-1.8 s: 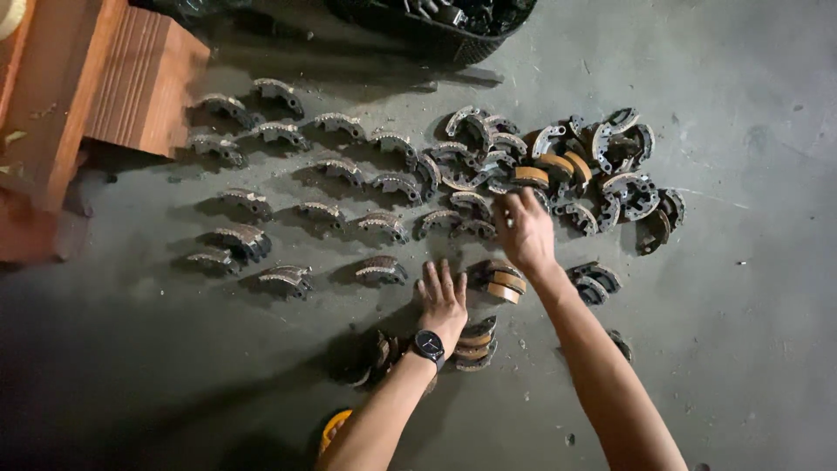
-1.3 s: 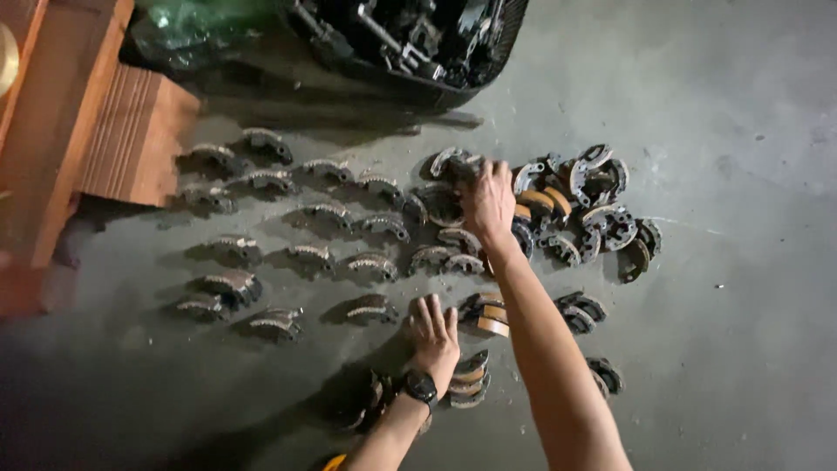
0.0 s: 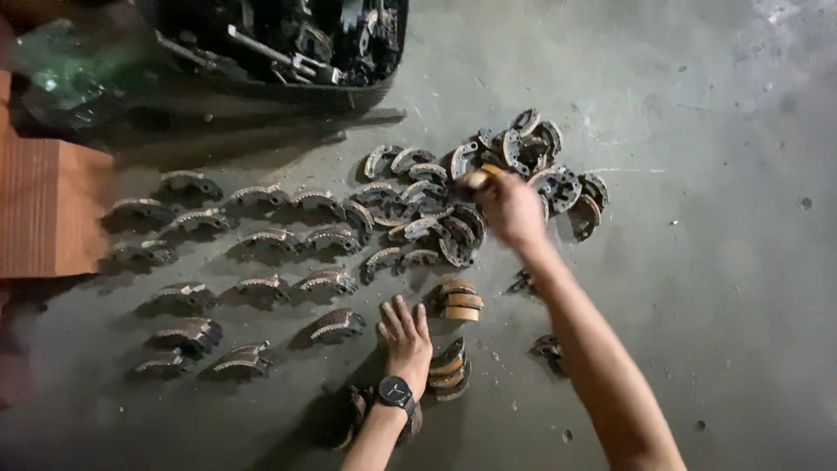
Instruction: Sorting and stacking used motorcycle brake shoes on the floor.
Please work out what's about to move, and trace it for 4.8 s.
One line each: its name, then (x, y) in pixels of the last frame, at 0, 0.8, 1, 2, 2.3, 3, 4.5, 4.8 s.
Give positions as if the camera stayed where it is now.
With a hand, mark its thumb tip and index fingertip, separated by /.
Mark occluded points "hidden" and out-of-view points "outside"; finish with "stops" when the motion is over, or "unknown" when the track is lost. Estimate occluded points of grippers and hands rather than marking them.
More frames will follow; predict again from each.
orange-lined brake shoe: (473, 182) (473, 184) (467, 199) (491, 205) (517, 227) (566, 424) (468, 375) (466, 374)
dark worn brake shoe: (578, 330) (578, 330) (578, 330) (578, 330) (578, 330) (578, 330) (584, 326) (536, 291)
left hand: (413, 336)/(416, 304) (405, 339)/(413, 306) (405, 337)/(412, 304) (405, 334)/(410, 302) (406, 333)/(411, 303) (522, 450)/(515, 436) (489, 396)/(486, 380) (488, 395)/(484, 380)
right hand: (485, 191)/(486, 169) (482, 204)/(481, 169) (472, 243)/(470, 202) (508, 212)/(495, 202) (525, 245)/(518, 215) (582, 459)/(539, 388) (590, 330)/(590, 318) (547, 305)/(547, 293)

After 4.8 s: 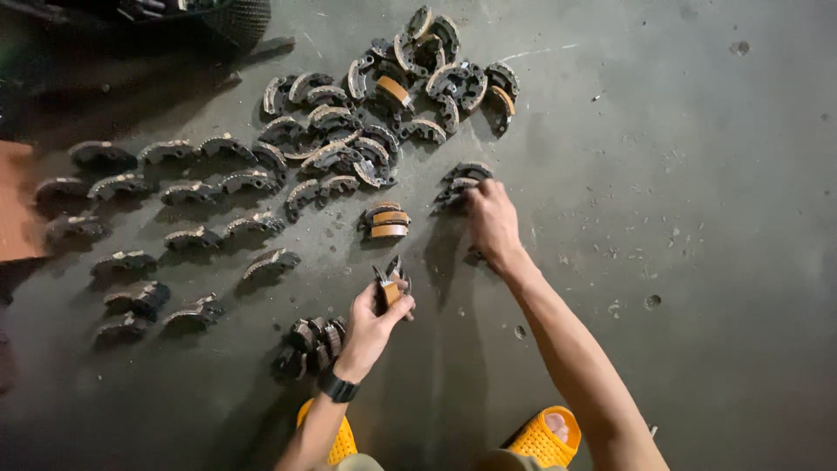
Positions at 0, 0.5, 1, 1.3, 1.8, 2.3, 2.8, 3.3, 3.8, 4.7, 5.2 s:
orange-lined brake shoe: (390, 287) (418, 298) (517, 230) (508, 221) (503, 235) (516, 231) (471, 191) (459, 162) (501, 229) (483, 205) (483, 205)
dark worn brake shoe: (456, 196) (441, 181) stops
stack of orange-lined brake shoes: (386, 221) (386, 221) (386, 221) (386, 221) (386, 221) (386, 221) (386, 221) (386, 221) (386, 221) (380, 221) (401, 268)
left hand: (408, 299)/(407, 287) (430, 305)/(432, 296) (442, 327)/(444, 305) (412, 314)/(417, 296) (406, 312)/(414, 301) (405, 310)/(415, 301) (404, 306)/(414, 298) (401, 300)/(409, 290) (391, 300)/(400, 293) (354, 294)/(361, 285) (400, 277)/(411, 274)
right hand: (471, 208)/(468, 196) (470, 291)/(470, 271) (508, 243)/(516, 218) (516, 226)/(516, 209) (485, 280)/(497, 258) (512, 250)/(517, 225) (465, 204)/(474, 191) (475, 183)/(457, 143) (511, 261)/(504, 210) (394, 232)/(377, 189) (392, 284)/(423, 260)

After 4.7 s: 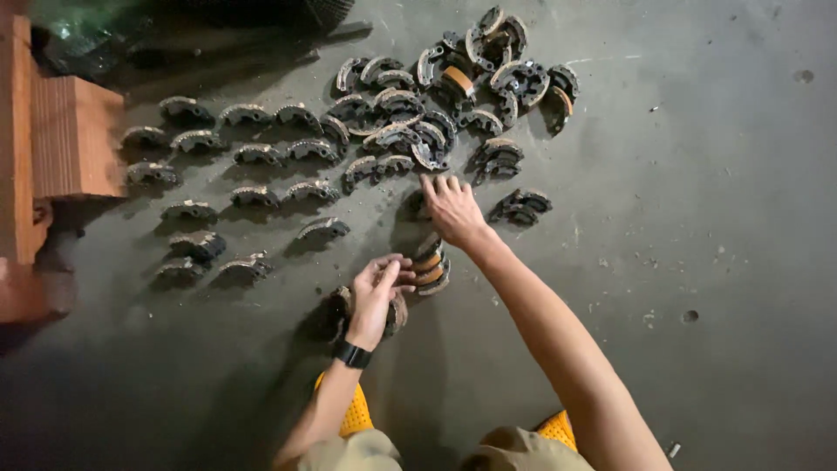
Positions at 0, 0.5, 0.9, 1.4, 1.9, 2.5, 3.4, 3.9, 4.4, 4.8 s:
stack of orange-lined brake shoes: (426, 204) (443, 247) (437, 279) (436, 286) (418, 291) (411, 281) (480, 305) (474, 303) (401, 302) (403, 303)
stack of pale-edged orange brake shoes: (429, 267) hidden hidden hidden hidden hidden (414, 212) (406, 210) stops
left hand: (395, 266)/(402, 259) (441, 255)/(450, 256) (440, 293)/(445, 289) (440, 306)/(443, 291) (414, 277)/(425, 275) (405, 261)/(425, 268) (420, 241)/(424, 205) (341, 286)/(309, 272) (370, 285)/(352, 287) (377, 289)/(350, 283)
right hand: (437, 217)/(428, 173) (433, 260)/(463, 244) (446, 300)/(456, 273) (446, 309)/(460, 278) (444, 285)/(440, 284) (436, 271)/(429, 266) (489, 328)/(494, 286) (464, 318)/(482, 301) (390, 316)/(408, 300) (390, 319)/(403, 301)

